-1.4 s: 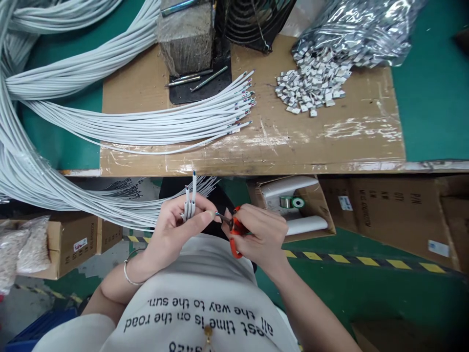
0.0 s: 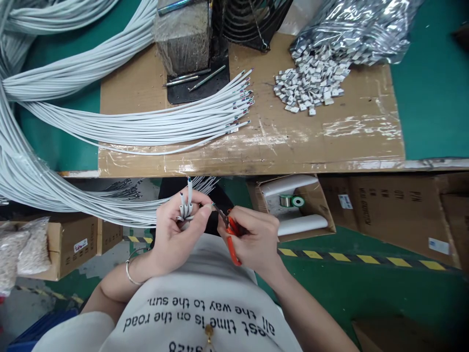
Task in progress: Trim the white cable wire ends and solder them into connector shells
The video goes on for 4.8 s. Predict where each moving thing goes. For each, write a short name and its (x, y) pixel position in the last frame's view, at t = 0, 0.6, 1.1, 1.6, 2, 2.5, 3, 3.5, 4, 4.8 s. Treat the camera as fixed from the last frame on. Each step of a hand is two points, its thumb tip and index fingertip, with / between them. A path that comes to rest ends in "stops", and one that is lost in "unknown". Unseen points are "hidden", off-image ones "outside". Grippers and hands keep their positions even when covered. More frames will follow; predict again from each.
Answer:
orange-handled scissors: (231, 227) (230, 228) (265, 222) (234, 226) (235, 228) (234, 228) (243, 226) (243, 226) (228, 220) (282, 211)
small bunch of white cables: (186, 205) (185, 206) (173, 207) (187, 206) (187, 207) (186, 207) (189, 206) (188, 199) (179, 195) (194, 196)
left hand: (211, 203)/(211, 213) (212, 202)/(210, 213) (194, 204)/(198, 211) (210, 205)/(213, 216) (210, 208)/(212, 217) (211, 208)/(213, 217) (210, 208)/(215, 216) (206, 202)/(213, 221) (202, 196)/(201, 221) (213, 202)/(220, 209)
right hand: (225, 220)/(243, 240) (225, 222)/(241, 241) (259, 201)/(262, 230) (220, 223)/(243, 238) (226, 227)/(248, 240) (227, 226)/(251, 238) (229, 217)/(253, 238) (233, 218)/(256, 235) (221, 214)/(242, 230) (250, 198)/(261, 219)

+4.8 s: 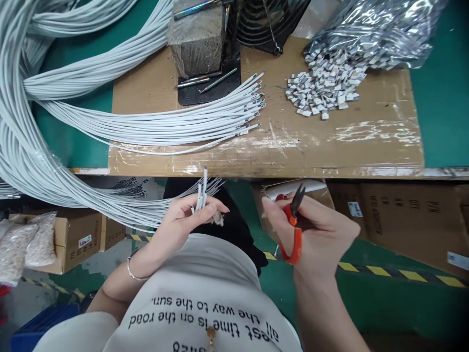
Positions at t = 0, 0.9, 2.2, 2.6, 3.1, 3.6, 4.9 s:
orange-handled scissors: (291, 215) (253, 209) (261, 214) (279, 210) (251, 231) (255, 233) (258, 203)
small bunch of white cables: (202, 197) (209, 205) (210, 211) (201, 208) (199, 211) (198, 212) (202, 206)
left hand: (220, 203)/(227, 210) (222, 211)/(223, 220) (226, 218)/(217, 227) (222, 211)/(224, 218) (225, 212)/(226, 220) (226, 214)/(227, 220) (215, 207)/(233, 213)
right hand: (258, 201)/(269, 222) (222, 206)/(224, 208) (222, 219)/(229, 222) (247, 200)/(261, 222) (232, 228)/(269, 244) (240, 228)/(274, 245) (222, 203)/(225, 204)

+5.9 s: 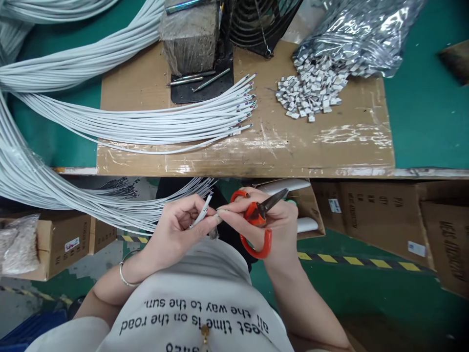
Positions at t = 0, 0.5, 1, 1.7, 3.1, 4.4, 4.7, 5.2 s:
orange-handled scissors: (256, 213) (302, 197) (257, 211) (243, 226) (278, 211) (242, 229) (266, 222) (264, 204)
small bunch of white cables: (202, 212) (192, 210) (194, 211) (191, 209) (184, 210) (192, 212) (190, 211) (198, 214)
left hand: (226, 216)/(210, 224) (219, 214)/(209, 228) (221, 215)/(213, 230) (216, 204)/(217, 212) (211, 206)/(216, 217) (217, 208)/(225, 223) (217, 205)/(224, 221) (226, 213)/(230, 229)
right hand: (216, 210)/(220, 215) (251, 190)/(258, 201) (231, 199)/(234, 213) (223, 225)/(253, 240) (253, 200)/(272, 226) (237, 221)/(265, 241) (246, 205)/(271, 235) (226, 201)/(225, 195)

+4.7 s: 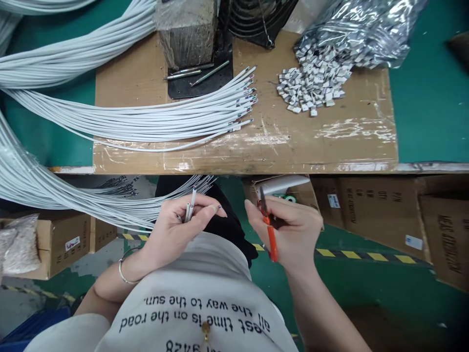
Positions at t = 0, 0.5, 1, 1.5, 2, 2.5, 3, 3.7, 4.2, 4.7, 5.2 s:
orange-handled scissors: (267, 220) (266, 202) (258, 199) (276, 195) (261, 208) (272, 210) (395, 212) (283, 211) (248, 209) (279, 199) (253, 225)
small bunch of white cables: (190, 209) (198, 212) (199, 209) (206, 210) (202, 212) (206, 215) (192, 198) (198, 202) (198, 213) (197, 205) (197, 208)
left hand: (218, 203)/(224, 219) (226, 211)/(231, 227) (210, 208)/(224, 205) (225, 208)/(226, 223) (229, 208)/(217, 224) (232, 215)/(224, 229) (207, 193)/(214, 203) (214, 205)/(206, 209) (219, 215)/(209, 221) (212, 204)/(218, 220) (218, 206)/(217, 214)
right hand: (247, 203)/(273, 233) (227, 199)/(225, 193) (218, 200)/(222, 202) (239, 189)/(248, 208) (224, 204)/(224, 203) (236, 201)/(242, 212) (340, 193)/(371, 234) (247, 201)/(247, 201) (212, 209)/(213, 209) (243, 190)/(248, 209) (229, 218)/(253, 235)

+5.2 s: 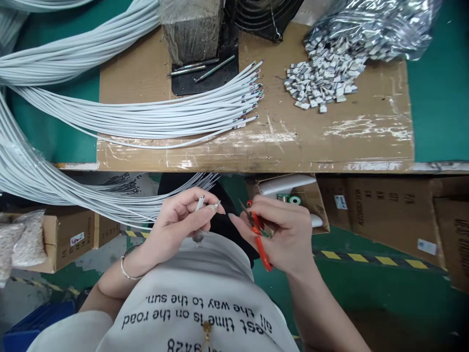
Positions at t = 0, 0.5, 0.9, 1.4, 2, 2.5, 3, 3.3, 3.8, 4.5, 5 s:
orange-handled scissors: (256, 224) (247, 224) (246, 224) (245, 222) (244, 223) (319, 218) (286, 212) (263, 225) (247, 224) (244, 227) (245, 229)
right hand: (231, 216)/(255, 234) (239, 217)/(260, 238) (241, 218)/(262, 239) (239, 213)/(255, 235) (240, 210)/(258, 236) (289, 192)/(301, 230) (256, 196)/(271, 220) (239, 208)/(266, 232) (229, 217)/(253, 236) (227, 220)/(253, 239) (229, 222)/(261, 240)

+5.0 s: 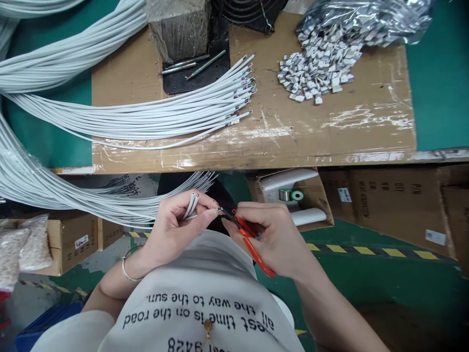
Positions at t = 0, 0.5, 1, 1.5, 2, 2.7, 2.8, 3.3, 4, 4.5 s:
orange-handled scissors: (243, 227) (242, 226) (253, 224) (258, 221) (246, 223) (247, 227) (247, 227) (388, 212) (244, 223) (243, 226)
small bunch of white cables: (191, 205) (192, 206) (194, 208) (197, 205) (195, 204) (197, 208) (194, 208) (189, 236) (192, 212) (192, 216)
left hand: (219, 209)/(218, 214) (221, 209)/(217, 215) (222, 207)/(220, 213) (216, 206)/(215, 213) (211, 203)/(222, 218) (216, 208)/(224, 224) (218, 209)/(223, 222) (214, 227)/(223, 236) (211, 210)/(214, 217) (213, 215)/(219, 219)
right hand: (227, 220)/(260, 237) (232, 223)/(261, 238) (239, 213)/(270, 234) (235, 209)/(267, 230) (237, 216)/(265, 235) (237, 217)/(262, 239) (239, 218)/(266, 239) (292, 191)/(312, 235) (235, 215)/(257, 236) (236, 218)/(256, 239)

